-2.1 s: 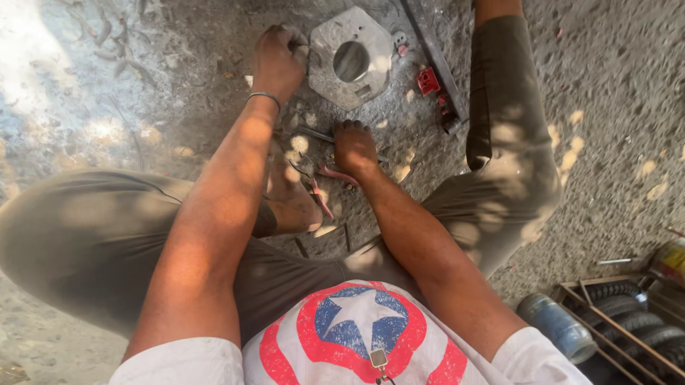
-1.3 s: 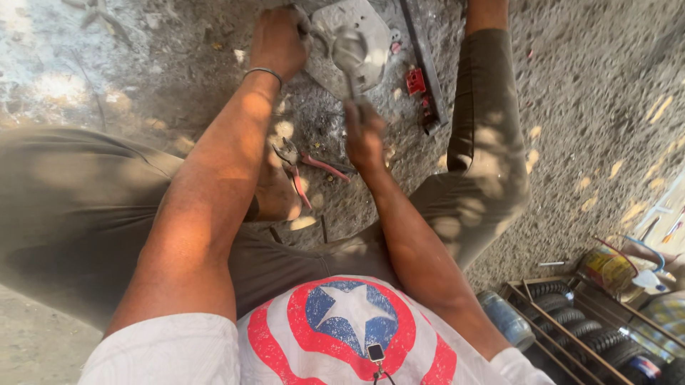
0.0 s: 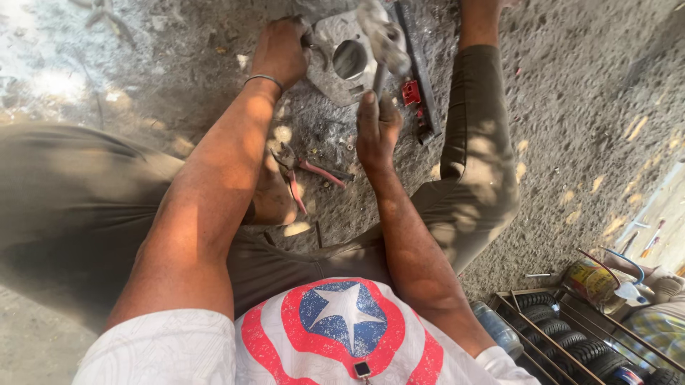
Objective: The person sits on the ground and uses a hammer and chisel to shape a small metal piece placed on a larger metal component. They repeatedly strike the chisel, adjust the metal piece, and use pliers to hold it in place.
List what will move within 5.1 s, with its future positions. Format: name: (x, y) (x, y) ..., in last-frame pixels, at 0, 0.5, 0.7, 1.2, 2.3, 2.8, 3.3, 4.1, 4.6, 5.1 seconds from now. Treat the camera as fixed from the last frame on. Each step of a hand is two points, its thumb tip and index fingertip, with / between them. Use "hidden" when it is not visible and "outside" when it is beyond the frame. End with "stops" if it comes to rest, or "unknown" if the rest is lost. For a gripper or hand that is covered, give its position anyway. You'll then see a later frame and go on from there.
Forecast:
ball-peen hammer with metal handle: (380, 77) (371, 76) (335, 82) (359, 74) (355, 82) (347, 76) (336, 81) (362, 73) (338, 81) (338, 82)
right hand: (368, 98)/(360, 104) (360, 95)/(352, 106) (332, 95)/(334, 117) (349, 94)/(347, 114) (346, 95)/(342, 110) (343, 96)/(340, 116) (330, 98)/(332, 115) (354, 95)/(349, 113) (335, 99)/(335, 117) (332, 99)/(334, 119)

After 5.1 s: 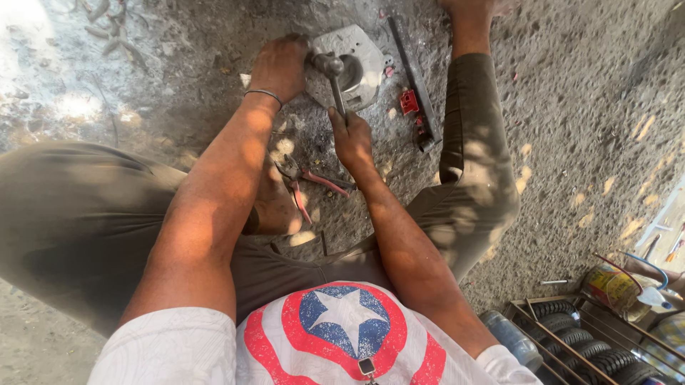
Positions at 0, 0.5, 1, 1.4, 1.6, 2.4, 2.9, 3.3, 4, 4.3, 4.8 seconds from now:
ball-peen hammer with metal handle: (336, 93) (336, 97) (362, 87) (370, 83) (399, 93) (334, 92) (350, 90) (337, 91) (353, 89) stops
small bent metal piece: hidden hidden (310, 62) (323, 51) (328, 62) (304, 63) (314, 64) stops
left hand: (297, 62)/(303, 56) (301, 66)/(307, 57) (301, 63)/(302, 53) (322, 57)/(313, 53) (323, 64)/(315, 60) (301, 62)/(301, 62) (299, 61)/(302, 51) (300, 61)/(302, 42) (300, 58)/(301, 47) (307, 67)/(304, 57) (306, 67)/(301, 61)
right hand: (330, 109)/(334, 128) (331, 111)/(333, 128) (352, 104)/(352, 125) (359, 100)/(358, 121) (382, 111)/(380, 134) (333, 109)/(335, 126) (344, 111)/(344, 128) (335, 111)/(336, 125) (345, 108)/(347, 123) stops

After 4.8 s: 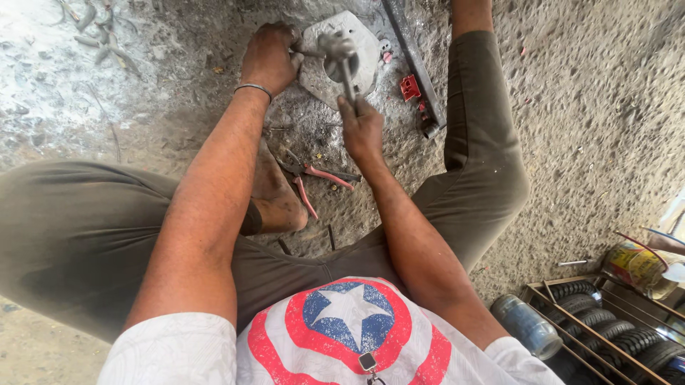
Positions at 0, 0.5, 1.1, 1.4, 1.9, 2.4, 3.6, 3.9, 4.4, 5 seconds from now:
ball-peen hammer with metal handle: (347, 80) (346, 82) (338, 78) (350, 74) (345, 74) (311, 129) (317, 124) stops
small bent metal piece: (306, 52) (308, 50) (306, 48) (309, 47) (309, 48) (298, 40) (343, 76) (353, 63) (351, 72) (350, 72)
left hand: (300, 57)/(295, 52) (294, 53)/(296, 49) (294, 55)/(299, 53) (293, 54)/(295, 56) (295, 55)/(296, 55) (290, 49)/(292, 42) (335, 48)/(338, 64) (319, 28)/(316, 39) (316, 31)/(305, 31) (309, 38)/(303, 39)
right hand: (343, 100)/(343, 115) (339, 101)/(339, 115) (334, 97)/(336, 113) (341, 91)/(342, 107) (338, 94)/(336, 108) (316, 140)/(326, 138) (354, 83)/(354, 86) (363, 79)/(368, 82) (346, 90)/(352, 91) (342, 92)/(344, 92)

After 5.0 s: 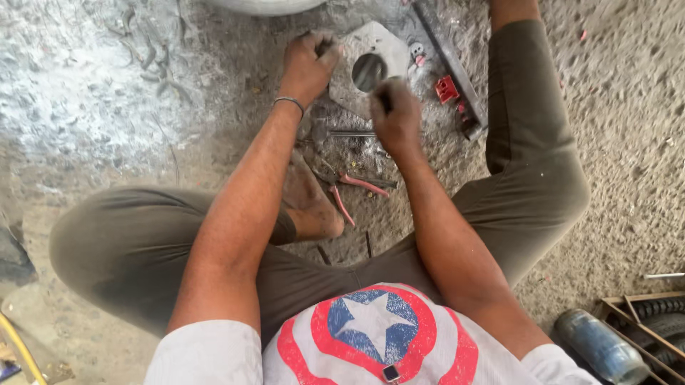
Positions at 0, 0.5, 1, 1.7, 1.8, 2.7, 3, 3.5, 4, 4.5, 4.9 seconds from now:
small bent metal piece: (379, 78) (378, 74) (378, 70) (377, 87) (366, 74) (369, 76) (370, 77) (366, 81) (355, 64) (341, 46) (348, 65)
left hand: (336, 50)/(331, 52) (337, 50)/(329, 48) (335, 54)/(331, 57) (337, 60)/(333, 59) (336, 60)/(333, 59) (342, 68)/(340, 65) (360, 84)/(366, 76) (363, 79)/(365, 71) (354, 69)/(354, 61) (331, 48)/(339, 39) (335, 55)/(345, 55)
right hand: (373, 99)/(375, 99) (378, 100)/(377, 94) (375, 98)/(380, 91) (370, 103)/(375, 98) (371, 103)/(374, 95) (366, 110)/(370, 105) (367, 99)/(374, 95) (368, 98)/(378, 91) (372, 97)/(377, 97) (367, 99)/(372, 100) (351, 126)/(357, 122)

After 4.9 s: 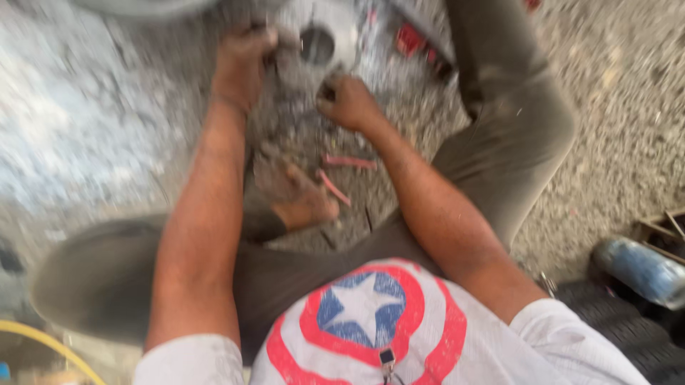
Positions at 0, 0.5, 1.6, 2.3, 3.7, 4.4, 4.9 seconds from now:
pliers with pink handles: (324, 168) (321, 165) (334, 107) (334, 111) (350, 88) (370, 77) (326, 99)
small bent metal piece: (287, 41) (297, 21) hidden (274, 80) (265, 82) (258, 91) (257, 77)
left hand: (270, 35)/(281, 31) (287, 29)/(298, 21) (262, 99)/(259, 75) (269, 98)/(268, 78) (243, 86)/(238, 95) (229, 100)/(227, 118) (261, 95)/(246, 90)
right hand: (317, 104)/(323, 97) (324, 164)/(334, 156) (325, 128)/(342, 129) (324, 130)/(337, 123) (352, 102)/(357, 97) (367, 90)/(374, 89) (318, 114)/(324, 109)

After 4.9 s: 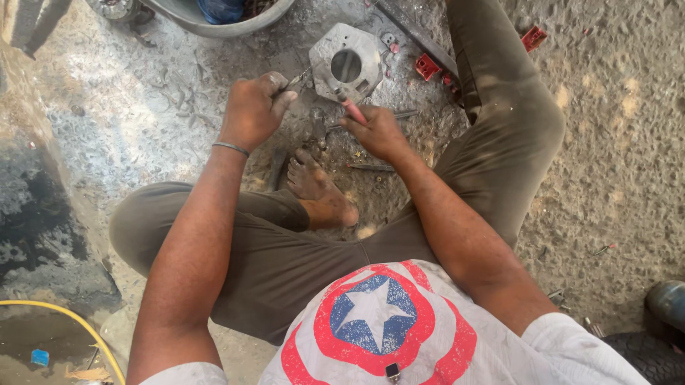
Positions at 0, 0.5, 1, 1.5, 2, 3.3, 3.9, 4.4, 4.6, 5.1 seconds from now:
pliers with pink handles: (349, 105) (339, 107) (323, 126) (321, 150) (405, 147) (336, 108) (341, 94) (339, 97) (336, 94) (332, 95)
small bent metal piece: (294, 81) (295, 82) (282, 93) (284, 101) hidden (279, 76) (290, 83) (292, 81) (289, 78) (284, 71)
left hand: (296, 94)/(285, 91) (300, 96)/(290, 91) (269, 86)/(274, 87) (264, 94)/(270, 95) (225, 85)/(229, 85) (288, 88)/(285, 70) (301, 93)/(298, 82) (304, 90)/(302, 80) (304, 82)/(302, 74) (297, 80)/(293, 71)
right hand: (343, 122)/(349, 120) (335, 123)/(347, 128) (320, 148)/(327, 154) (321, 170)/(329, 181) (398, 174)/(403, 183) (335, 135)/(347, 130) (336, 113)/(354, 116) (339, 120)/(355, 121) (338, 116)/(354, 118) (334, 118)/(347, 109)

